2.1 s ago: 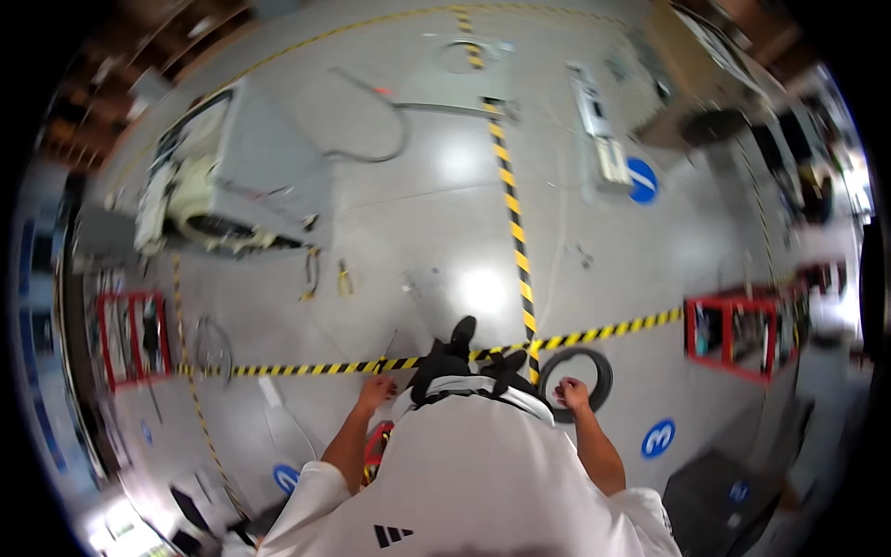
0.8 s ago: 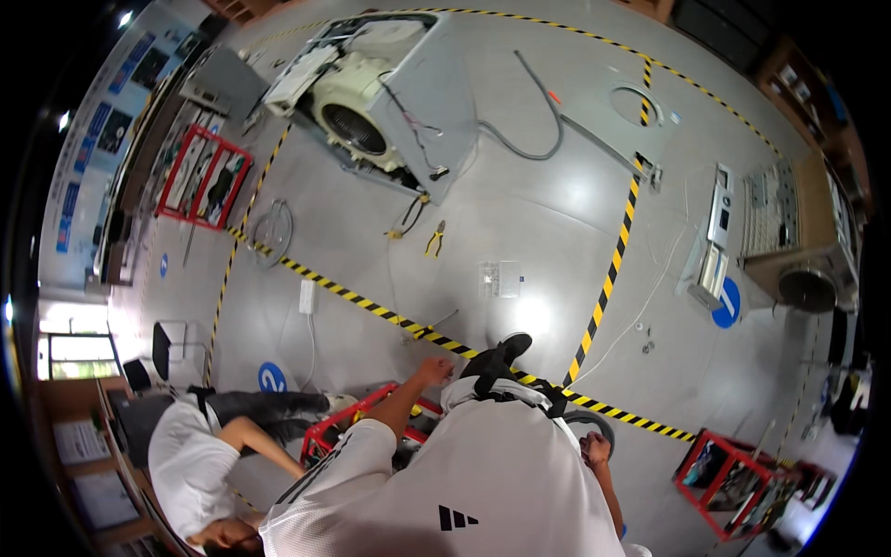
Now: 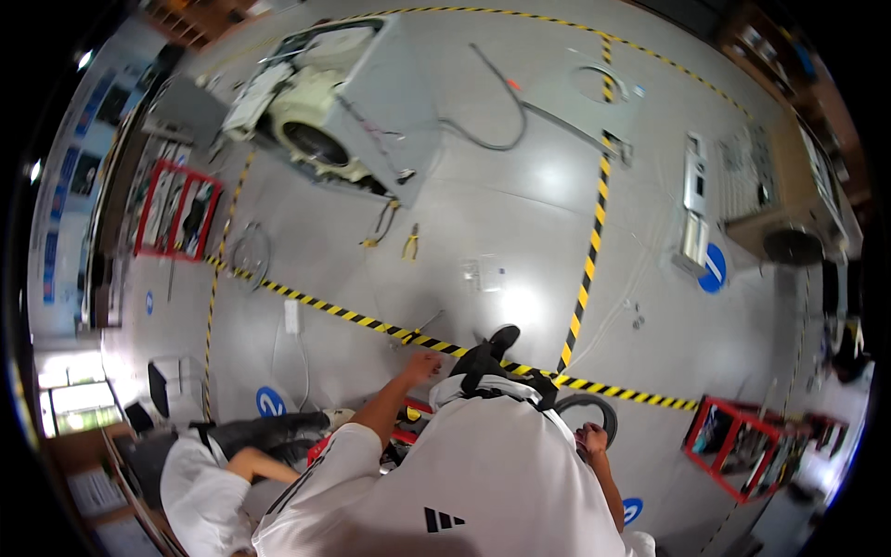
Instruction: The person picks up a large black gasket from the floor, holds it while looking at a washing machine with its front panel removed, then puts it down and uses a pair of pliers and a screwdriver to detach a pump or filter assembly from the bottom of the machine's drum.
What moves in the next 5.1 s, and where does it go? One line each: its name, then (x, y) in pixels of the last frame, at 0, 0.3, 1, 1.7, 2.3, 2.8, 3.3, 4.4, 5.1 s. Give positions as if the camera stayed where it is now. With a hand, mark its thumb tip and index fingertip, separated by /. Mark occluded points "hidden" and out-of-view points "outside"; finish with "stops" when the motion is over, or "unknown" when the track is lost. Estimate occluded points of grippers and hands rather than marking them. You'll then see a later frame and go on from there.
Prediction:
large black rubber door gasket: (583, 421) (583, 421) (583, 421) (583, 421) (583, 421) (596, 433) (648, 432) (517, 361) (510, 303)
left hand: (439, 356)/(438, 366) (433, 362)/(428, 369) (486, 328)/(478, 328) (487, 323)/(474, 319) (485, 258)/(473, 257) (510, 295)/(497, 294) (560, 368)/(554, 363) (489, 367)/(480, 332) (503, 347)/(480, 338)
right hand: (585, 423)/(582, 422) (575, 422)/(572, 420) (538, 459)/(536, 456) (547, 448)/(545, 448) (561, 396)/(567, 411) (590, 429)/(590, 438) (668, 456)/(647, 453) (510, 370)/(528, 344) (520, 338)/(528, 309)

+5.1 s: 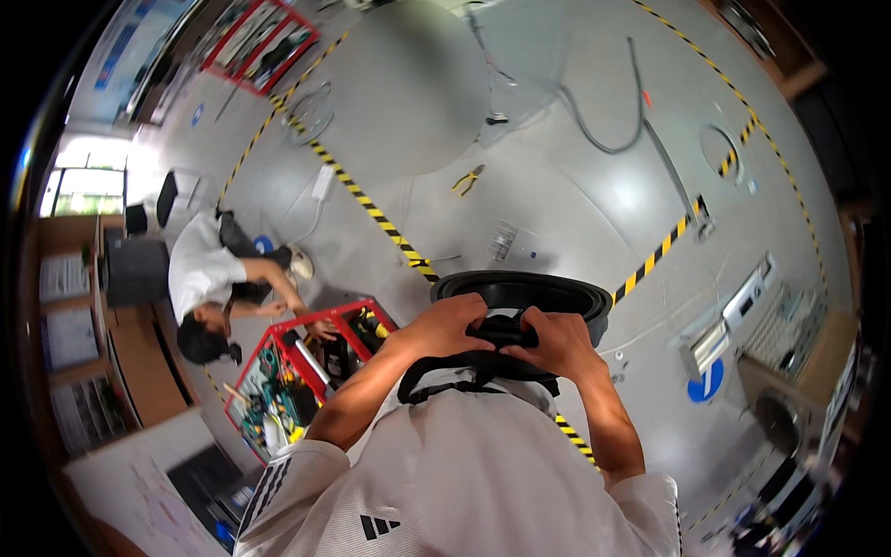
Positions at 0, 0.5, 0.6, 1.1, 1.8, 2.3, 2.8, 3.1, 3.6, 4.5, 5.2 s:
large black rubber door gasket: (521, 309) (432, 290) (411, 284) (318, 242) (310, 104) (334, 60) (344, 60) (342, 59) (333, 66) (334, 52) (316, 56)
left hand: (488, 347)/(473, 325) (395, 310)/(375, 296) (375, 302)/(353, 289) (271, 235)/(269, 220) (283, 119)/(268, 78) (304, 64)/(316, 67) (313, 53)/(322, 53) (314, 56)/(319, 56) (303, 53)/(305, 54) (305, 47)/(307, 47) (305, 64)/(319, 54)
right hand: (508, 351)/(532, 330) (403, 304)/(410, 279) (378, 295)/(384, 269) (308, 230)/(320, 200) (304, 83)/(323, 71) (323, 36)/(341, 30) (341, 40)/(360, 38) (323, 48)/(352, 37) (339, 59)/(351, 62) (322, 70)/(349, 41) (288, 37)/(290, 10)

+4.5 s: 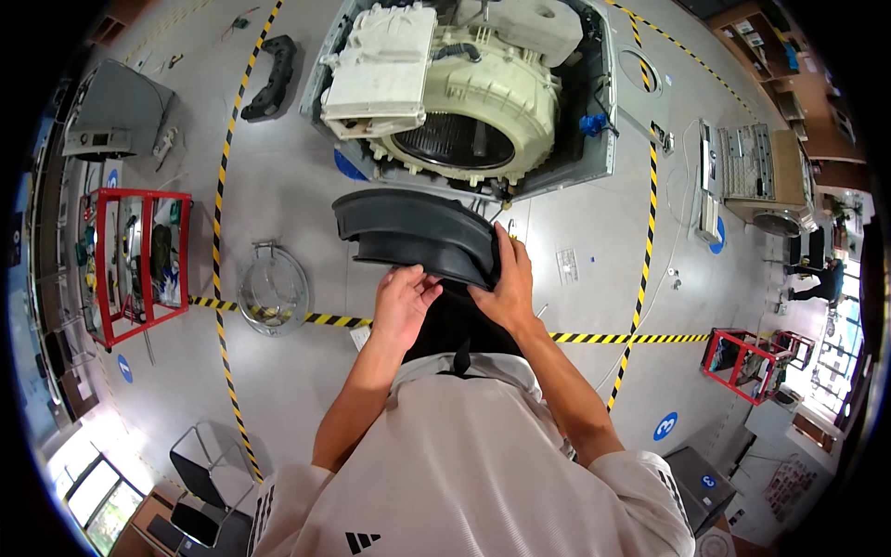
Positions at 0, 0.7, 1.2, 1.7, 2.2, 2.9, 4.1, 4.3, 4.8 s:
large black rubber door gasket: (418, 237) (412, 273) (381, 278) (364, 245) (346, 239) (357, 268) (473, 292) (526, 319) (576, 364)
left hand: (414, 268)/(417, 266) (410, 286)/(400, 254) (343, 243)/(373, 228) (355, 205)/(399, 196) (392, 250)/(402, 208) (416, 265)/(447, 263) (435, 300)/(438, 292) (392, 246)/(388, 252) (383, 223)/(382, 227)
right hand: (472, 285)/(499, 225) (455, 291)/(439, 242) (373, 274)/(346, 222) (373, 285)/(383, 212) (425, 305)/(467, 261) (452, 334)/(509, 275) (499, 342)/(530, 323) (546, 351)/(579, 344) (610, 385)/(630, 392)

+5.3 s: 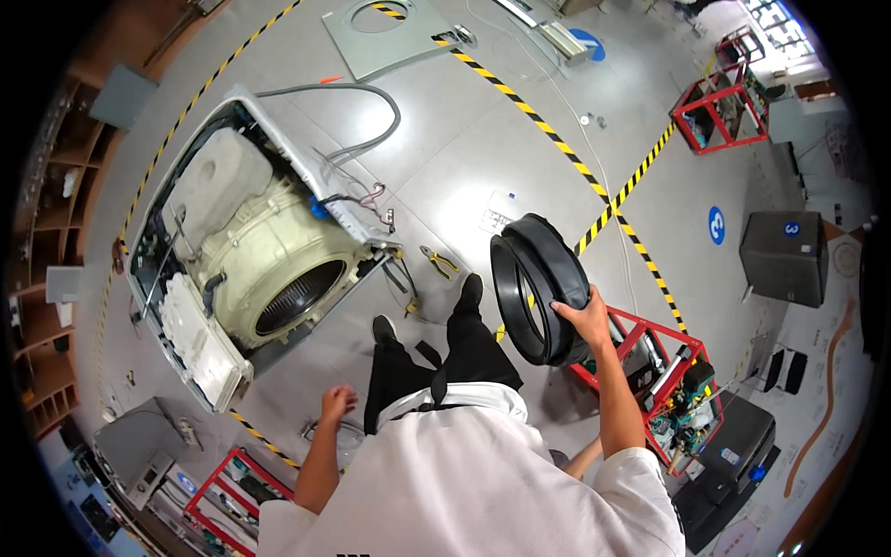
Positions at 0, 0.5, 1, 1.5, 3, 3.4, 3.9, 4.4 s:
large black rubber door gasket: (539, 290) (548, 288) (552, 274) (514, 173) (442, 181) stops
left hand: (346, 384)/(349, 385) (371, 367)/(373, 368) (390, 377)/(391, 379) (408, 398)/(410, 400) (362, 363)/(362, 362) (340, 340)/(339, 334) (360, 317)/(355, 312) (354, 288)/(350, 282)
right hand: (554, 305)/(579, 286) (552, 303)/(563, 287) (561, 283)/(568, 275) (530, 172)/(533, 162) (498, 327)/(501, 324) (443, 312)/(445, 306) (428, 323)/(428, 320) (412, 287)/(413, 286)

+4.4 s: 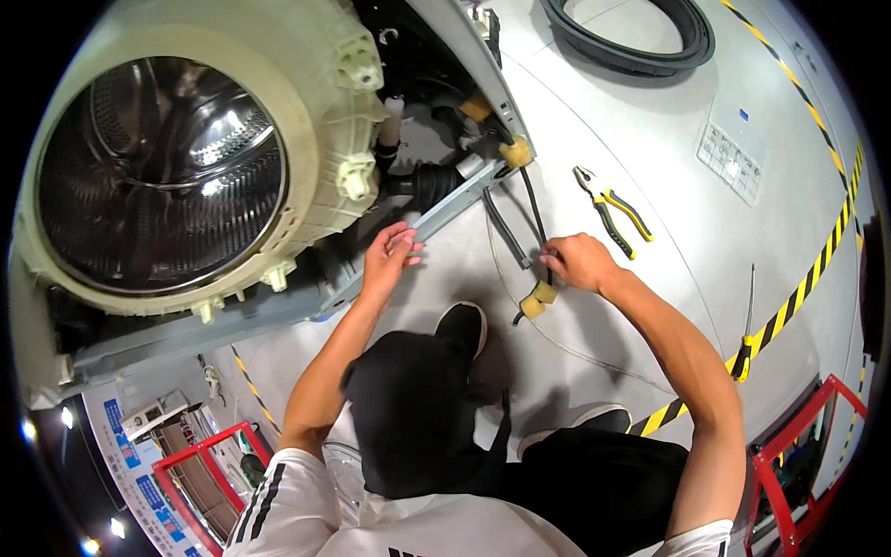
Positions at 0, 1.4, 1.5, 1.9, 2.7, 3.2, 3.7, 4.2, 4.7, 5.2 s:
black ribbed rubber hose with metal clamp: (434, 182) (437, 160) (438, 165) (451, 173) (443, 171) (443, 156) (445, 161) (446, 160) (457, 162) (458, 168)
left hand: (407, 236)/(407, 224) (464, 176)/(456, 160) (461, 181)/(451, 169) (449, 186)/(442, 171) (448, 190)/(431, 175) (436, 167)/(430, 148) (445, 181)/(429, 161) (443, 177)/(436, 159) (453, 187)/(441, 163) (460, 193)/(453, 155)
right hand: (545, 259)/(548, 257) (538, 266)/(537, 265) (541, 269)/(541, 268) (547, 272)/(549, 273) (551, 274)/(552, 274) (552, 273)/(555, 273) (557, 286)/(559, 283) (564, 276)/(565, 272) (449, 168)/(488, 160) (452, 181)/(484, 165)

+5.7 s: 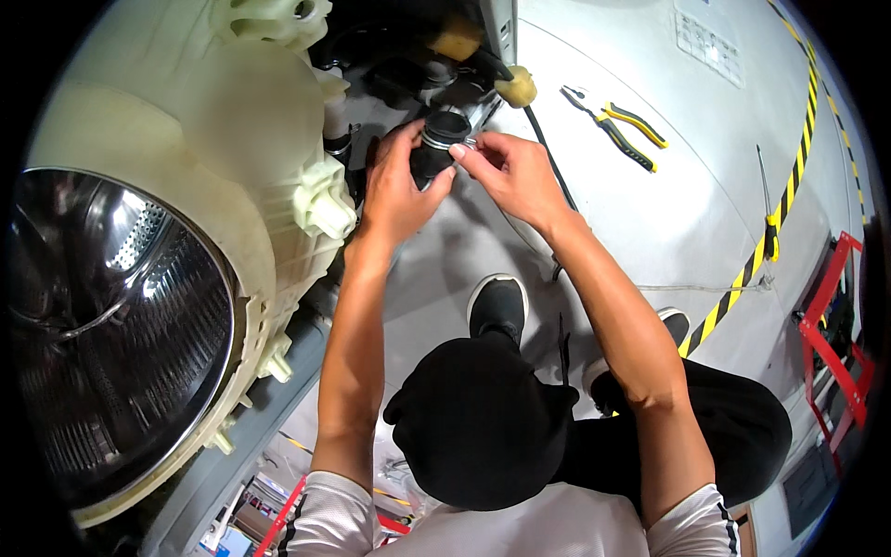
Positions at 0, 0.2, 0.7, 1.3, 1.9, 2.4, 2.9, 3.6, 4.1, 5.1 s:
black ribbed rubber hose with metal clamp: (441, 139) (441, 156) (438, 157) (451, 157) (462, 164) (458, 155) stops
left hand: (449, 171)/(428, 127) (440, 184)/(430, 143) (431, 192)/(416, 142) (446, 185)/(433, 145) (451, 189)/(440, 156) (444, 184)/(402, 130) (465, 180)/(450, 143) (457, 176)/(444, 153) stops
right hand: (454, 156)/(478, 164) (447, 184)/(484, 191) (439, 176)/(473, 196) (453, 170)/(471, 193) (466, 187)/(481, 204) (476, 163)/(483, 197) (473, 164)/(483, 187) (473, 174)/(493, 193) (466, 168)/(489, 193) (455, 167)/(489, 197)

